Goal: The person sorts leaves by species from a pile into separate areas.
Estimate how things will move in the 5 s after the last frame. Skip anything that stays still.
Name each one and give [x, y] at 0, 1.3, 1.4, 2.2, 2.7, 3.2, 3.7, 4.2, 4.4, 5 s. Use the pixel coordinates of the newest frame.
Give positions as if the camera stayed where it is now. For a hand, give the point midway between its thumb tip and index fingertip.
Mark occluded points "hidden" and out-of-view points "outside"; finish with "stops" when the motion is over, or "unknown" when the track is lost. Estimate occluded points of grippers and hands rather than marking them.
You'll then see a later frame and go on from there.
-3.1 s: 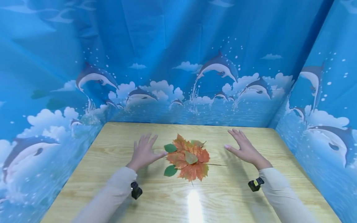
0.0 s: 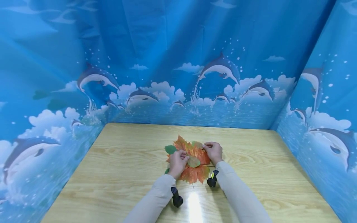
small yellow-brown leaf: [197, 145] [223, 150] [227, 153] [236, 160] [236, 160] [236, 160] [237, 159] stops
small yellow-green leaf: [194, 162] [193, 162] [193, 162] [193, 162] [193, 162] [208, 160] [229, 161] [234, 161] stops
left hand: [188, 156] [188, 156] [188, 156] [188, 156] [187, 156] [201, 153] [222, 157] [227, 161] stops
right hand: [203, 145] [231, 150] [236, 152] [245, 161] stops

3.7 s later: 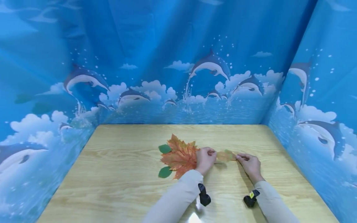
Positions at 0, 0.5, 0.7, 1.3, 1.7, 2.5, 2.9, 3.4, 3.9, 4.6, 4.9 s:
small yellow-green leaf: [223, 157] [228, 157] [229, 156] [229, 156] [229, 157] [231, 159] stops
left hand: [216, 153] [220, 157] [221, 157] [222, 157] [223, 158] [225, 159] [225, 159] [226, 161] [221, 156] [174, 156] [161, 168]

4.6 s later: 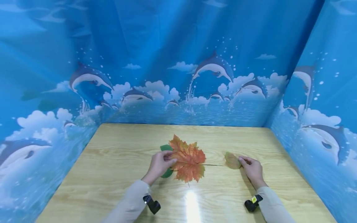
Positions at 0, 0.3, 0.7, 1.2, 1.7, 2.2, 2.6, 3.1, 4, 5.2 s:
left hand: [175, 157] [162, 168] [162, 170] [164, 171] [164, 172] stops
right hand: [240, 157] [240, 157] [240, 157] [240, 157] [240, 157] [241, 157] [240, 157] [241, 158] [220, 145] [172, 150]

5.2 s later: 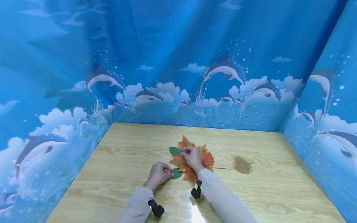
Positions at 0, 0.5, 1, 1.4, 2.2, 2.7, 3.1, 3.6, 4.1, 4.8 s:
small green leaf: [176, 173] [176, 174] [176, 174] [176, 174] [141, 159] stops
small green leaf: [175, 151] [175, 151] [174, 152] [174, 152] [174, 153] [174, 152] [174, 153] [173, 153] [159, 148] [147, 156]
left hand: [172, 174] [172, 175] [172, 175] [172, 175] [137, 161] stops
right hand: [181, 152] [181, 155] [181, 154] [181, 154] [181, 154] [181, 154] [181, 155] [180, 152] [167, 150] [153, 159]

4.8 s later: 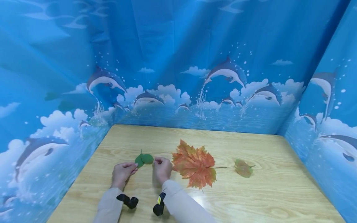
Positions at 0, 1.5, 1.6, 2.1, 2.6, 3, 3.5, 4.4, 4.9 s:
right hand: [154, 161] [153, 164] [153, 164] [154, 164] [159, 158] [181, 153] [214, 158] [219, 168] [220, 168]

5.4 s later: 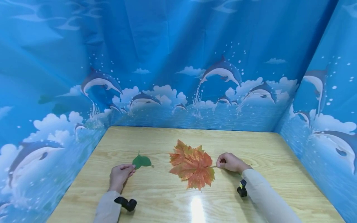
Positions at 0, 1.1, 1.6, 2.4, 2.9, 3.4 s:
large orange maple leaf: [194, 168] [192, 149] [204, 138] [202, 153] stops
right hand: [217, 166] [216, 153] [219, 154] [210, 171] stops

